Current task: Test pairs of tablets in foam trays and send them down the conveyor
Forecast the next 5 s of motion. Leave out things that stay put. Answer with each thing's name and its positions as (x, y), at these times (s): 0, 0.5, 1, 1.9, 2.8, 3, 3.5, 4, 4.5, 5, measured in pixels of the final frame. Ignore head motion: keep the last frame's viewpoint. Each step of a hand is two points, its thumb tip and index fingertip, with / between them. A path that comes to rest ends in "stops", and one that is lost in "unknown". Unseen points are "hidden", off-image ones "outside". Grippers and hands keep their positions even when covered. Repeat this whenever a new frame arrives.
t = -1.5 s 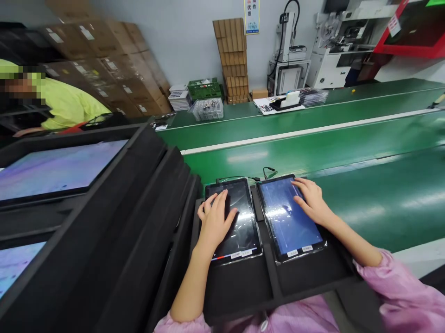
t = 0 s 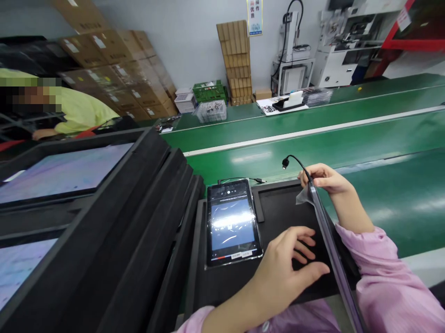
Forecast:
black foam tray: (264, 246) (264, 246) (264, 246) (264, 246) (264, 246) (264, 246) (264, 246) (264, 246) (264, 246) (269, 254)
film-covered tablet: (233, 220) (233, 220) (233, 220) (233, 220) (237, 223) (236, 223) (234, 223) (234, 220) (234, 251) (233, 254)
film-covered tablet: (332, 254) (328, 249) (322, 247) (295, 227) stops
short black adapter cable: (296, 159) (300, 160) (298, 163) (252, 157) hidden hidden (284, 165) (348, 204) (384, 216) (384, 216)
short black adapter cable: (238, 179) (238, 179) (238, 179) (238, 179) (219, 182) (221, 179) (282, 141) (358, 185) (385, 194) (385, 194)
left hand: (334, 271)/(315, 239) (323, 252)/(323, 258) (329, 247)/(306, 207) (262, 252)/(260, 225) (218, 254)/(208, 242) (215, 253)/(207, 241) (231, 196)/(219, 189) (238, 180)/(230, 182) (243, 198)/(235, 212) (265, 304)/(272, 298)
right hand: (315, 184)/(310, 186) (317, 183)/(310, 184) (315, 182)/(305, 180) (248, 166)/(247, 160) (212, 183)/(223, 183) (218, 171)/(223, 175) (283, 138)/(287, 148) (356, 206)/(358, 211) (347, 205)/(349, 189) (344, 216)/(341, 206)

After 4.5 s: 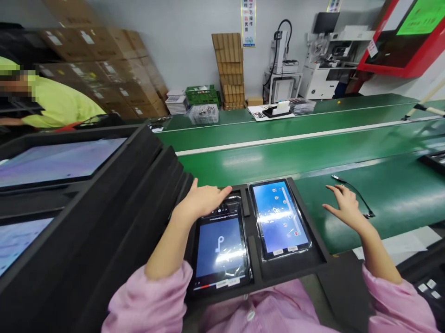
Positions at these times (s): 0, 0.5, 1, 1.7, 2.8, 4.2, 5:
black foam tray: (255, 245) (253, 244) (249, 220) (252, 223) (232, 218) (311, 145) (311, 145)
film-covered tablet: (220, 242) (220, 243) (208, 214) (219, 221) (195, 218) (298, 145) (298, 145)
film-covered tablet: (280, 218) (280, 218) (280, 196) (274, 200) (255, 198) (324, 138) (324, 138)
left hand: (231, 192)/(223, 206) (247, 286)/(254, 282) (247, 251)/(241, 239) (253, 259)/(254, 265) (208, 266)/(182, 255) (241, 193)/(242, 192) (241, 194)/(238, 191)
right hand: (323, 201)/(325, 187) (318, 208)/(317, 200) (322, 191)/(306, 193) (308, 201)/(301, 188) (259, 254)/(258, 253) (295, 195)/(287, 187) (294, 195)/(287, 188)

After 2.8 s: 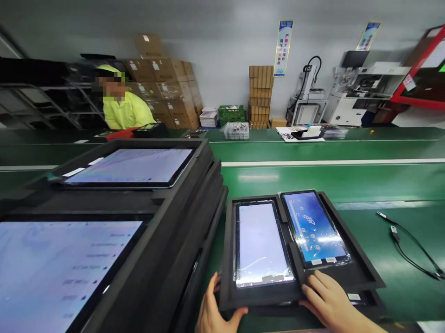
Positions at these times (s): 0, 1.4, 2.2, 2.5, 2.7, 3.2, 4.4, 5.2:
black foam tray: (292, 248) (409, 183) stops
film-covered tablet: (260, 242) (393, 182) stops
film-covered tablet: (314, 228) (427, 176) stops
short black adapter cable: (412, 262) (412, 262) (412, 262) (412, 262) (412, 262) (412, 262) (412, 247) (423, 255)
film-covered tablet: hidden (264, 257) (264, 257) (262, 254) (262, 256) (257, 254) (260, 233) (260, 233)
film-covered tablet: hidden (319, 254) (319, 254) (319, 254) (320, 255) (316, 241) (321, 242) (321, 242)
left hand: (239, 296)/(213, 274) (275, 215)/(275, 213) (275, 215)/(271, 211) (258, 213)/(255, 213) (260, 214)/(252, 213) (254, 204)/(254, 213) (258, 219)/(255, 205) (305, 268)/(315, 266)
right hand: (302, 295)/(301, 294) (334, 227)/(322, 216) (334, 227)/(323, 217) (319, 211)/(317, 212) (318, 208)/(318, 212) (319, 196)/(319, 199) (409, 256)/(413, 259) (418, 249)/(430, 261)

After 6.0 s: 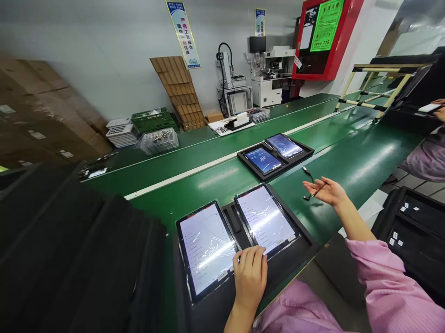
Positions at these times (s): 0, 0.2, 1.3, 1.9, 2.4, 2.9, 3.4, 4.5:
short black adapter cable: (316, 191) (287, 183) (243, 177) (244, 181) stops
short black adapter cable: (309, 175) (309, 175) (309, 175) (308, 176) (300, 174) (201, 206) (210, 213) (212, 221)
left hand: (260, 256)/(265, 250) (271, 253)/(262, 240) (267, 253)/(263, 243) (266, 253)/(262, 242) (240, 267)/(227, 257) (205, 289)/(181, 276) (205, 291)/(178, 278) (205, 287)/(182, 273)
right hand: (316, 176)/(312, 182) (282, 170)/(278, 184) (235, 190)/(239, 191) (296, 196)/(297, 189) (301, 169)/(298, 169) (187, 202)/(189, 203) (185, 214)/(189, 213) (213, 219)/(208, 224)

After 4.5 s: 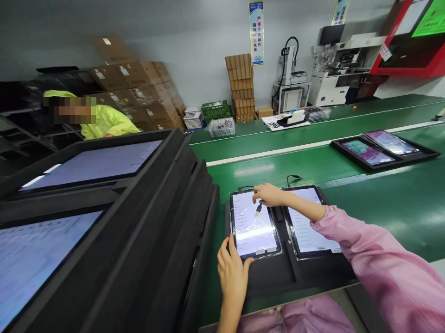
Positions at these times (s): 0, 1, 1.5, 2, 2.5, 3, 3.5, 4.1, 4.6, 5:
short black adapter cable: (260, 202) (259, 185) stops
left hand: (243, 254)/(231, 233) (245, 257)/(250, 251) (248, 255)/(253, 249) (246, 256)/(258, 249) (249, 255)/(257, 250) (250, 255)/(253, 244) (246, 235)/(240, 225) (262, 249)/(253, 228) (248, 246)/(243, 232) (244, 253)/(247, 239)
right hand: (259, 201)/(253, 204) (329, 229)/(316, 220) (332, 248)/(319, 249) (337, 248)/(323, 248) (333, 247)/(321, 248) (337, 247)/(323, 246) (334, 228)/(322, 226) (339, 229)/(324, 219) (319, 237)/(307, 226) (315, 247)/(305, 239)

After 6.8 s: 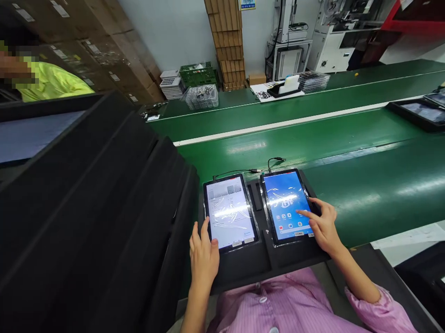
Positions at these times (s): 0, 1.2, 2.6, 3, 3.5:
short black adapter cable: (234, 171) (234, 171) hidden (210, 165) (209, 179)
film-covered tablet: (230, 214) (230, 214) (209, 228) stops
right hand: (309, 218)/(297, 208) (291, 204)/(281, 203) unknown

